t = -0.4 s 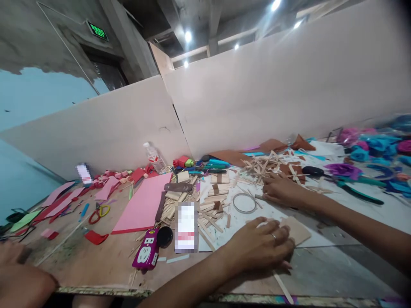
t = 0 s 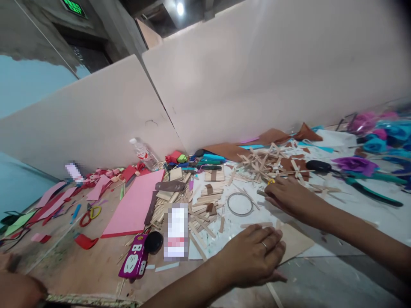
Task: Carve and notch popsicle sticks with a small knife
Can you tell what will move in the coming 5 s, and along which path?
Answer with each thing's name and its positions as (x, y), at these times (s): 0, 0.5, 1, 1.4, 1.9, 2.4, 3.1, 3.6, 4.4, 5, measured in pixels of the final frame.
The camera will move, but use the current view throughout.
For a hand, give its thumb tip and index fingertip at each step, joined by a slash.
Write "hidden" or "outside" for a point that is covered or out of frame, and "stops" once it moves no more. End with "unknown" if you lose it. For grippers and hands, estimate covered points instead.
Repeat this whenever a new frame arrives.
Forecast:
small carving knife with olive handle: (273, 198) (278, 215) (284, 233) (284, 213) (261, 204) (285, 224) hidden hidden (296, 218) (282, 212)
small flat wooden board: (292, 241) (284, 243) (280, 237) (275, 228) (277, 229) (271, 229) (281, 232) (278, 228) (278, 224) (271, 230)
wooden popsicle stick: hidden hidden hidden hidden hidden (266, 223) (276, 236) (275, 234) (273, 227) (280, 235)
left hand: (289, 285)/(283, 243) (281, 258)/(276, 249) (275, 245)/(274, 238) (277, 259)/(267, 234) (270, 249)/(266, 230) (269, 244)/(263, 229) (273, 258)/(266, 237) (277, 266)/(269, 241) (276, 268)/(273, 241) (248, 220)/(246, 215)

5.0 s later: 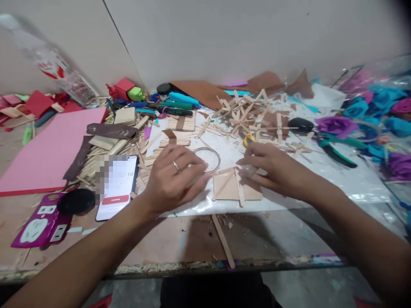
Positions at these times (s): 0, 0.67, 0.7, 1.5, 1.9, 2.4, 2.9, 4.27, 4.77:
small carving knife with olive handle: (250, 171) (239, 188) (239, 188) (252, 171) (237, 207) (239, 203) (240, 197) (254, 159) (252, 161)
wooden popsicle stick: (223, 184) (223, 184) (223, 184) (223, 184) (217, 193) (219, 199) (222, 190) (225, 189) (225, 193)
left hand: (209, 179)/(208, 173) (175, 153)/(180, 152) (175, 155)/(179, 154) (184, 184)/(181, 185) (177, 178)/(177, 182) (215, 192)/(216, 193) (218, 189)/(221, 190) (217, 190)/(224, 191) (219, 190)/(224, 193)
right hand: (243, 176)/(238, 173) (235, 187)/(227, 186) (235, 187)/(227, 186) (242, 175)/(235, 172) (229, 203)/(223, 202) (230, 202)/(226, 198) (234, 191)/(234, 194) (261, 121)/(262, 171) (256, 129)/(260, 175)

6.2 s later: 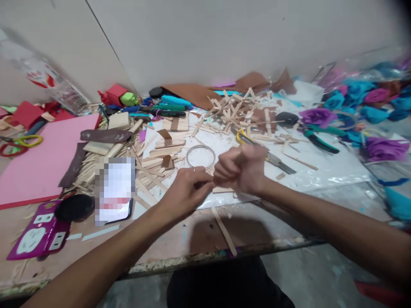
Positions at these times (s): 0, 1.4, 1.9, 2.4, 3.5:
small carving knife with olive handle: (239, 160) (244, 150) (231, 152) (225, 158) (230, 182)
wooden popsicle stick: (220, 187) (223, 186) (220, 185) (218, 188) (219, 177)
left hand: (211, 184)/(218, 190) (217, 184)/(221, 189) (217, 183)/(221, 190) (214, 185)/(217, 193) (204, 185)/(211, 182)
right hand: (240, 148)/(243, 176) (245, 123)/(252, 162) (224, 136)/(239, 166) (222, 123)/(229, 164) (231, 186)/(238, 187)

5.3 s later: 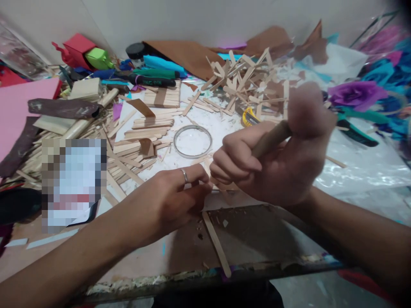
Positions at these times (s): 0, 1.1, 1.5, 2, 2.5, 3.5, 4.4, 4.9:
small carving knife with olive handle: (266, 143) (247, 141) (238, 151) hidden (258, 146) (247, 152) (257, 142) (243, 155)
wooden popsicle stick: hidden (213, 184) (218, 188) (220, 188) (219, 183) (224, 192) (228, 184) (223, 182)

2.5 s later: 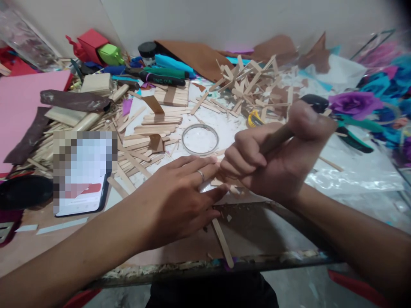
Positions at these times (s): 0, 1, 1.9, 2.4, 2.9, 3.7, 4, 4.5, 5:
small carving knife with olive handle: (272, 142) (262, 147) (272, 138) (256, 151) (262, 144) (290, 137) (291, 136) (276, 124) (279, 123)
wooden popsicle stick: (225, 180) (230, 188) (233, 180) (229, 178) (228, 179) (235, 181) (236, 181) (235, 177) (230, 175)
left hand: (219, 206)/(226, 189) (219, 209)/(230, 188) (226, 214)/(234, 185) (231, 213)/(228, 195) (228, 215)/(230, 189) (228, 220)/(229, 188) (229, 218)/(234, 183) (231, 220)/(236, 184) (228, 216)/(236, 179)

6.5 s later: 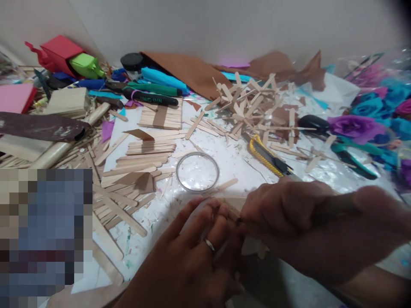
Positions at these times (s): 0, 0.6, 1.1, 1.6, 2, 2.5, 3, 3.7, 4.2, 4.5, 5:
small carving knife with olive handle: (324, 208) (361, 213) (348, 261) (336, 197) (380, 223) (389, 221) hidden hidden (353, 229) (349, 248) hidden
wooden popsicle stick: (236, 216) (245, 221) (240, 223) (252, 230) (240, 233) (237, 215) (243, 231) (239, 232) (240, 231) (238, 231) (231, 235)
left hand: (245, 279)/(242, 226) (245, 279)/(246, 230) (245, 279)/(246, 230) (237, 260)/(246, 228) (221, 228)/(232, 222) (218, 224)/(226, 214) (225, 246)/(230, 241) (218, 238)/(227, 240) (219, 233)/(225, 235) (220, 236)/(219, 238) (219, 232)/(220, 230)

